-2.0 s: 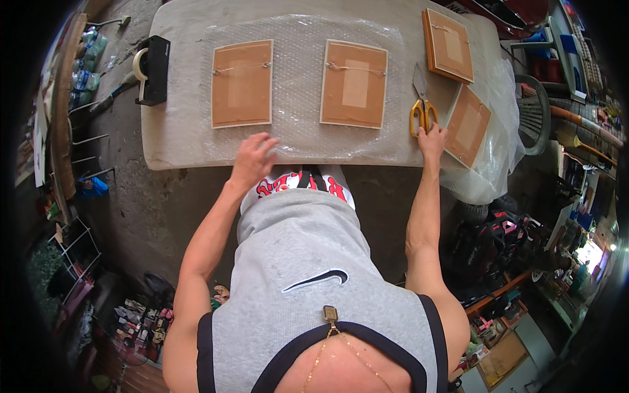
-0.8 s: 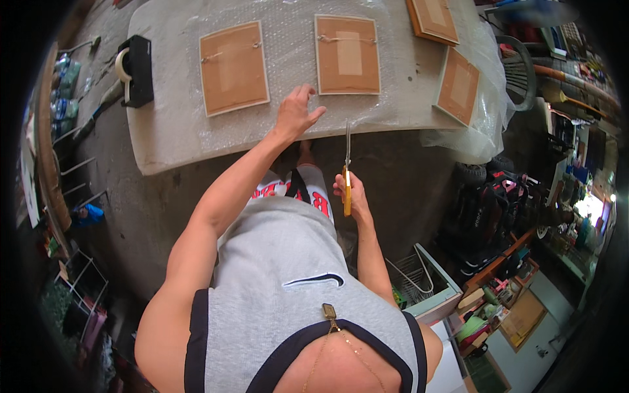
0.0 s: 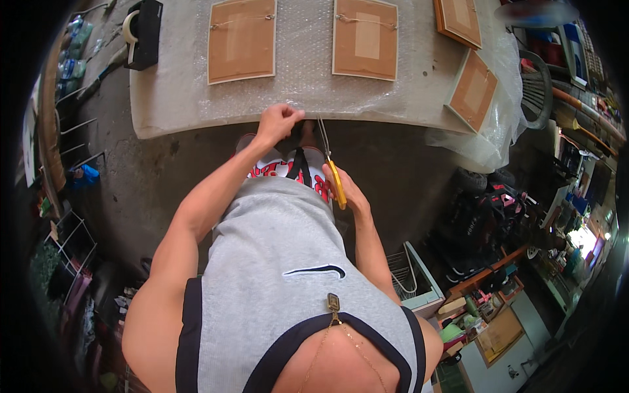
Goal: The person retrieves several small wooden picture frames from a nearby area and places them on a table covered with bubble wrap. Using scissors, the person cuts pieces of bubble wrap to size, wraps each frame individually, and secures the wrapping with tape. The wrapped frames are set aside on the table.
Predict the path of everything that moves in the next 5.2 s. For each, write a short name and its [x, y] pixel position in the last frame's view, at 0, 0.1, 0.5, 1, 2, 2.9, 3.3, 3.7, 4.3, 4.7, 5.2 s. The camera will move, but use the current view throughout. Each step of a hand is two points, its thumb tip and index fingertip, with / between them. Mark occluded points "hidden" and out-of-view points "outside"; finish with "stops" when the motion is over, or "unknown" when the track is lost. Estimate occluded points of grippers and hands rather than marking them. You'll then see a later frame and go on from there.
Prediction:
yellow-handled scissors: [331, 165] [328, 157] [313, 142] [309, 133] [310, 120] [310, 113] [314, 93] [317, 58] outside outside [413, 24]
clear bubble wrap sheet: [295, 49] [296, 46] [296, 47] [296, 43] [297, 47] [298, 48] [297, 43] [294, 37] [264, 37] stops
left hand: [309, 106]/[300, 108] [301, 113]/[297, 120] [301, 101]/[300, 108] [305, 101]/[303, 105] [302, 98]/[305, 101] [300, 99]/[305, 107] [297, 101]/[300, 111] [299, 108]/[314, 105] [303, 113]/[312, 114] [304, 113]/[309, 116] [266, 121]/[268, 125]
right hand: [324, 162]/[327, 176] [322, 159]/[323, 174] [305, 141]/[306, 160] [302, 130]/[303, 152] [309, 114]/[305, 143] [313, 103]/[308, 135] [315, 85]/[311, 116] [317, 49]/[313, 78] outside outside [403, 28]/[415, 36]

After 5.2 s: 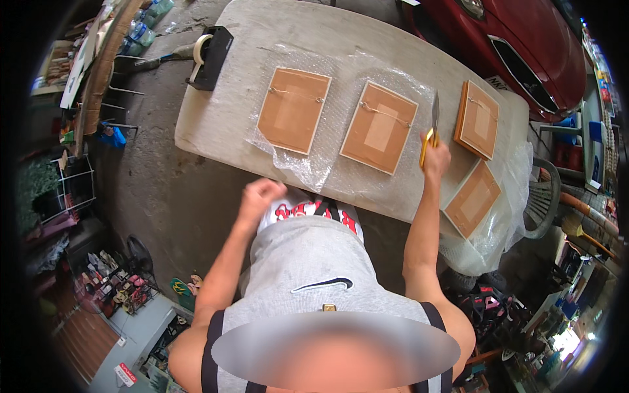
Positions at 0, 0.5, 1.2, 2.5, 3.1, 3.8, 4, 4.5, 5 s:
yellow-handled scissors: [432, 133] [430, 166] stops
small wooden picture frame: [294, 110] [294, 110] [285, 111] [285, 114] [282, 114] [278, 114] [280, 114] stops
clear bubble wrap sheet: [297, 116] [296, 114] [291, 116] [281, 117] [282, 116] [285, 116] [286, 117] [282, 117] [287, 118]
left hand: [280, 188]/[281, 191] [261, 116]/[256, 108] [248, 142]/[261, 109] [230, 153]/[229, 131] [252, 147]/[250, 120] [241, 137]/[231, 129] [242, 141]/[235, 139] [247, 157]/[252, 152] [243, 161]/[250, 152]
right hand: [422, 134]/[432, 144] [332, 141]/[341, 134] [309, 136]/[319, 126] [312, 154]/[320, 147] [289, 163]/[305, 141] [263, 147]/[272, 125] [253, 148]/[256, 125] [255, 151]/[249, 133] [246, 145]/[253, 132]

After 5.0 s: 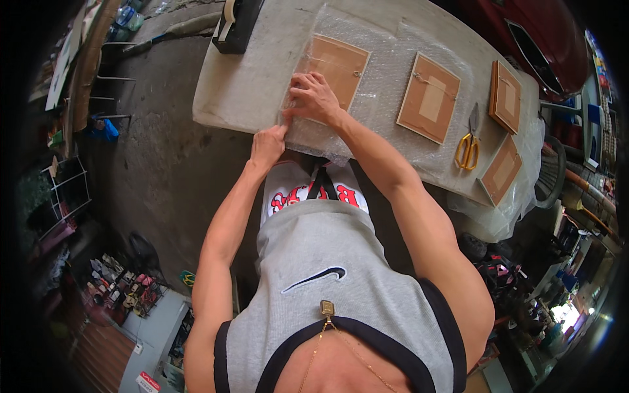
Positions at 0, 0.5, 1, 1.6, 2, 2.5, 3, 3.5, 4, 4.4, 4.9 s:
clear bubble wrap sheet: [336, 84] [336, 83] [332, 83] [339, 74] [340, 71] [336, 69] [337, 69] [340, 73] [340, 75] [339, 74] [336, 73]
small strip of tape: hidden hidden hidden hidden hidden hidden hidden [232, 58] [297, 85] stops
left hand: [280, 133]/[288, 123] [281, 136]/[280, 149] [278, 130]/[274, 136] [300, 84]/[295, 95] [295, 92]/[290, 94] [296, 87]/[293, 87] [298, 86]/[294, 86] [294, 85]/[289, 84] [296, 84]/[296, 83] [297, 84]/[296, 83] [293, 86]/[291, 86]
right hand: [287, 113]/[294, 100] [291, 114]/[294, 99] [296, 116]/[295, 99] [300, 98]/[304, 91] [302, 96]/[304, 91] [302, 94]/[305, 88] [246, 39]/[253, 37] [231, 56]/[239, 58] [304, 90]/[302, 86] [301, 89]/[298, 85] [298, 86]/[293, 82]

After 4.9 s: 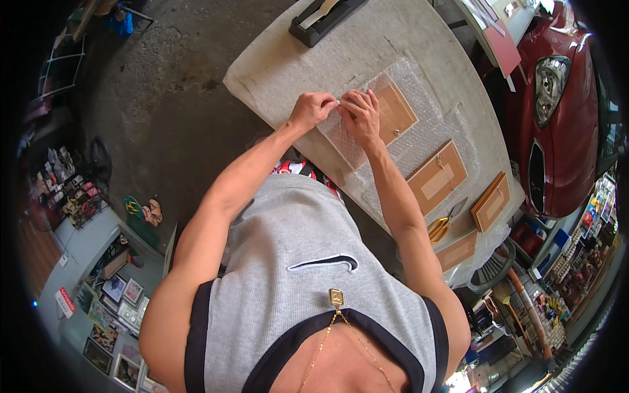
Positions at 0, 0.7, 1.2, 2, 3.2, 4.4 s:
left hand: [336, 105]/[333, 102] [334, 114]/[330, 104] [333, 104]/[325, 97] [373, 149]/[369, 141] [351, 155]/[372, 158] [349, 160]/[361, 152]
right hand: [340, 109]/[339, 103] [346, 109]/[351, 98] [353, 129]/[368, 116] [370, 160]/[359, 166] [371, 170]/[369, 170] [330, 157]/[327, 160]

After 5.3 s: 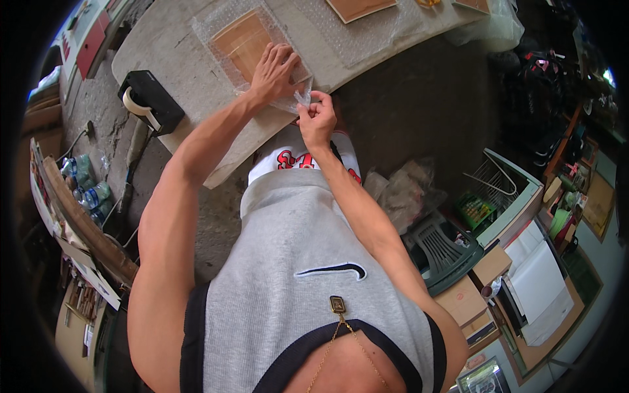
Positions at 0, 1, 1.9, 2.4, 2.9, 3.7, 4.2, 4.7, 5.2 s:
small wooden picture frame: [258, 56] [258, 61] [255, 56] [258, 52] [261, 51] [255, 58] [259, 62] [248, 73] [245, 80]
clear bubble wrap sheet: [255, 53] [254, 53] [250, 50] [250, 47] [254, 44] [250, 50] [254, 55] [239, 65] [233, 76]
small strip of tape: hidden hidden hidden hidden [197, 111] [298, 52] hidden hidden hidden
left hand: [298, 84]/[298, 61] [291, 61]/[286, 57] [290, 48]/[283, 42] [298, 48]/[292, 48] [298, 50]/[291, 49] [292, 52]/[288, 48] [296, 57]/[292, 44] [288, 58]/[279, 46] [281, 63]/[267, 55]
right hand: [299, 107]/[310, 96] [299, 59]/[296, 55] [250, 39]/[248, 35] [161, 123]/[168, 122] [195, 103]/[197, 97] [300, 53]/[306, 52] [302, 57]/[303, 57] [291, 54]/[294, 56] [289, 52]/[294, 57]

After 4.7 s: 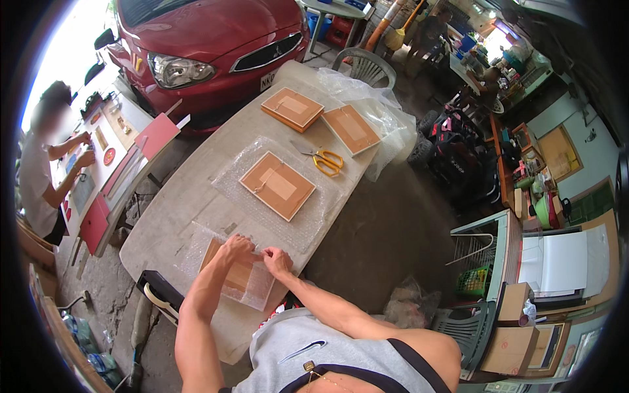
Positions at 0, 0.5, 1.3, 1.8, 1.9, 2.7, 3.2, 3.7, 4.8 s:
small wooden picture frame: [236, 272] [237, 278] [229, 260] [238, 263] stops
clear bubble wrap sheet: [227, 267] [226, 276] [228, 263] [245, 267] [245, 268] [243, 272] [243, 272] [237, 267] [238, 265]
left hand: [261, 256]/[251, 247] [258, 262]/[246, 258] [193, 246]/[202, 245] [264, 297]/[243, 298] [266, 301]/[253, 302] [273, 303]/[273, 304] [275, 302]/[282, 303] [238, 290]/[248, 294] [245, 292]/[246, 294]
right hand: [262, 252]/[264, 252] [260, 250]/[264, 253] [261, 247]/[257, 253] [260, 273]/[251, 265] [266, 284]/[254, 281] [260, 296]/[253, 296] [261, 294]/[253, 296] [252, 289]/[243, 287] [202, 302]/[200, 295]

